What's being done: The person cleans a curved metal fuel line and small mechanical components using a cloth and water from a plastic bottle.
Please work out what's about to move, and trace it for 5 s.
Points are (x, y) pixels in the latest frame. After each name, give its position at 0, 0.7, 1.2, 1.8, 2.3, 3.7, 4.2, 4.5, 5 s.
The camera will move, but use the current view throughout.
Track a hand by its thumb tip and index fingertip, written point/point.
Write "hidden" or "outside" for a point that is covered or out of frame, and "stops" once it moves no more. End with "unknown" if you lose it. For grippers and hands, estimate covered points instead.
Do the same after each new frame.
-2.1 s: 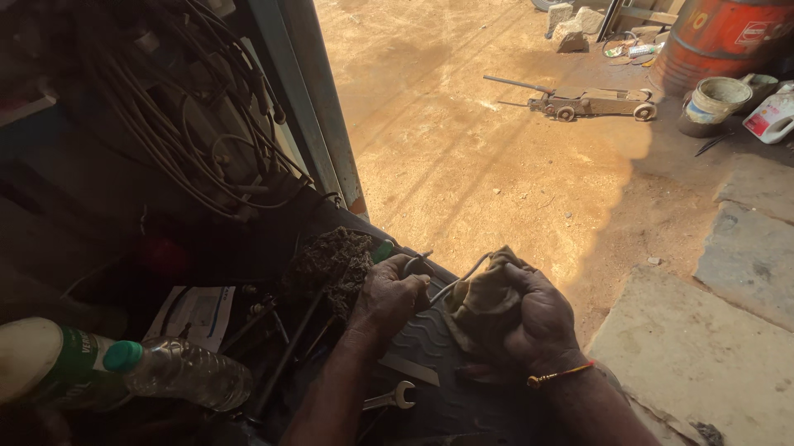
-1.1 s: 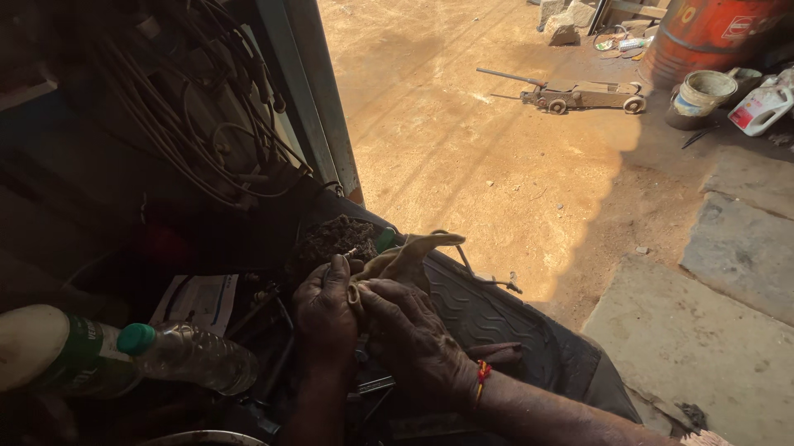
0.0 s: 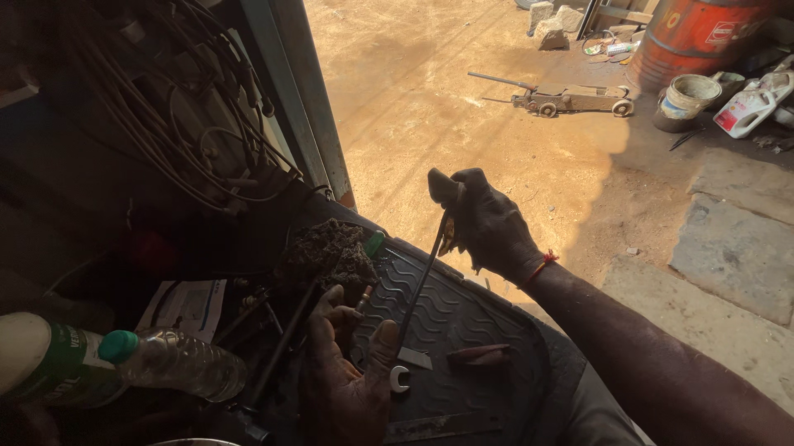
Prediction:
curved metal fuel line: (419, 285) (400, 234) (398, 253) (427, 242) (380, 239) (398, 232) (421, 280) (417, 270) (472, 255)
dirty olive cloth: (447, 204) (407, 205) (496, 196) (467, 262) (513, 206) (510, 240) (570, 229) (576, 247) (395, 275)
left hand: (387, 317)/(341, 289) (396, 257)/(414, 277) (393, 274)/(400, 316) (421, 257)/(418, 298) (364, 205)/(390, 228) (311, 217)/(345, 226) (369, 229)/(378, 237) (360, 234)/(369, 247) (386, 263)/(389, 272)
right hand: (442, 208)/(454, 186) (406, 238)/(416, 206) (556, 188)/(537, 179) (463, 253)/(465, 242) (550, 209)/(522, 212) (512, 238)/(498, 228) (547, 253)/(538, 224) (593, 225)/(570, 220) (402, 308)/(386, 272)

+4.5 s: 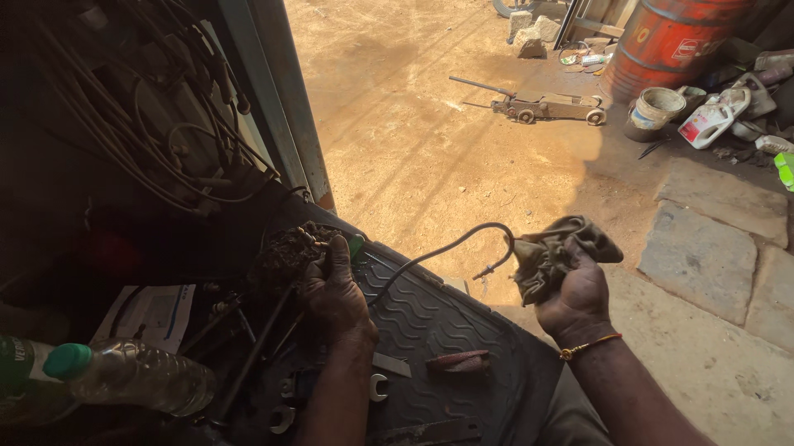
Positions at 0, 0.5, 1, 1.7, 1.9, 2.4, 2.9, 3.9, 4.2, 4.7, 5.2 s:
curved metal fuel line: (397, 275) (452, 260) (401, 287) (391, 269) (394, 275) (407, 285) (402, 304) (405, 295) (407, 293) (348, 279) (346, 281)
dirty olive cloth: (556, 254) (374, 281) (457, 270) (489, 217) (501, 231) (482, 223) (477, 258) (507, 264) (504, 267) (523, 267) (531, 248)
left hand: (338, 237)/(347, 251) (364, 267)/(367, 277) (368, 273)/(371, 283) (331, 256)/(336, 264) (335, 260)/(340, 268) (320, 285)/(344, 293) (310, 283)/(334, 313) (423, 327)/(370, 271) (418, 301)/(407, 282) (355, 288)/(344, 277) (349, 290)/(337, 284)
right hand: (572, 232)/(550, 226) (380, 315)/(364, 278) (471, 271)/(468, 262) (508, 221)/(482, 226) (527, 213)/(495, 212) (493, 235)/(485, 204) (480, 240)/(478, 244) (519, 233)/(497, 231) (537, 209)/(488, 224) (552, 239)/(534, 227) (608, 225)/(558, 222)

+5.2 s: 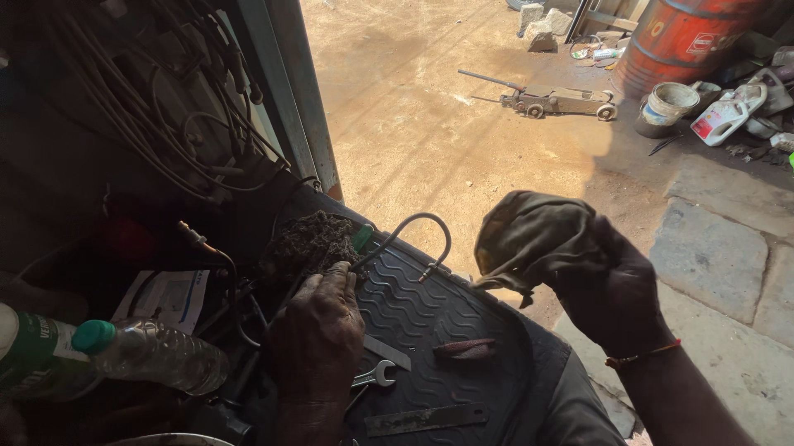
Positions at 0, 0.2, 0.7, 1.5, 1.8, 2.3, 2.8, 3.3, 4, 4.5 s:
curved metal fuel line: (350, 269) (356, 267) (360, 260) (405, 283) (339, 230) (330, 239) (409, 273) (398, 268) (374, 238) (375, 227)
dirty olive cloth: (531, 239) (557, 248) (524, 269) (520, 254) (426, 292) (428, 298) (453, 289) (461, 268) (457, 264) (584, 228)
left hand: (353, 277)/(341, 272) (357, 276)/(347, 269) (365, 273)/(353, 266) (403, 308)/(399, 274) (406, 304)/(405, 281) (405, 287)/(396, 275) (396, 288)/(400, 272) (390, 284)/(385, 260) (364, 251)/(364, 243) (373, 235)/(368, 233)
right hand: (607, 217)/(558, 214) (645, 218)/(589, 191) (537, 243)/(498, 239) (486, 265)/(487, 258) (452, 307)/(434, 272) (439, 291)/(432, 277) (456, 285)/(457, 254) (485, 270)/(454, 270) (486, 260)/(483, 262) (628, 192)/(585, 216)

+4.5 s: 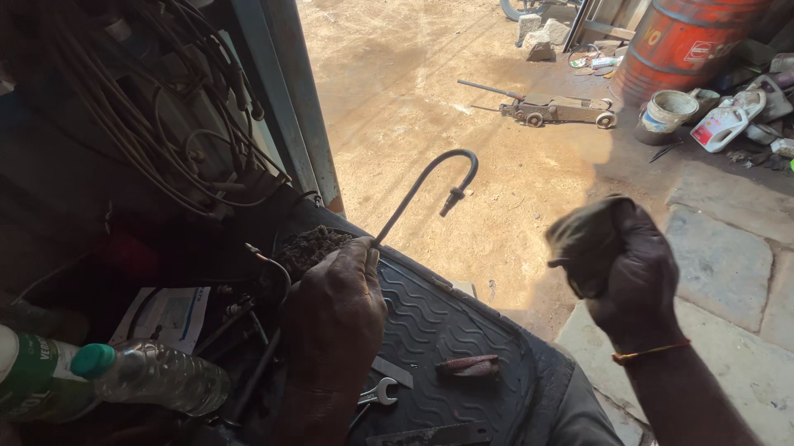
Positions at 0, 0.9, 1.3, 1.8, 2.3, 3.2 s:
curved metal fuel line: (376, 243) (434, 221) (444, 285) (434, 302) (397, 294) (365, 267)
dirty olive cloth: (586, 242) (409, 228) (347, 281) (360, 308) (399, 305) (401, 337)
left hand: (373, 251)/(369, 249) (434, 273)/(435, 256) (308, 276)/(333, 280) (320, 296)/(330, 290) (300, 282)/(307, 279) (357, 236)/(391, 242)
right hand: (629, 205)/(587, 229) (440, 189)/(420, 192) (353, 288)/(354, 282) (372, 316)/(375, 292) (413, 321)/(415, 292) (424, 342)/(408, 319)

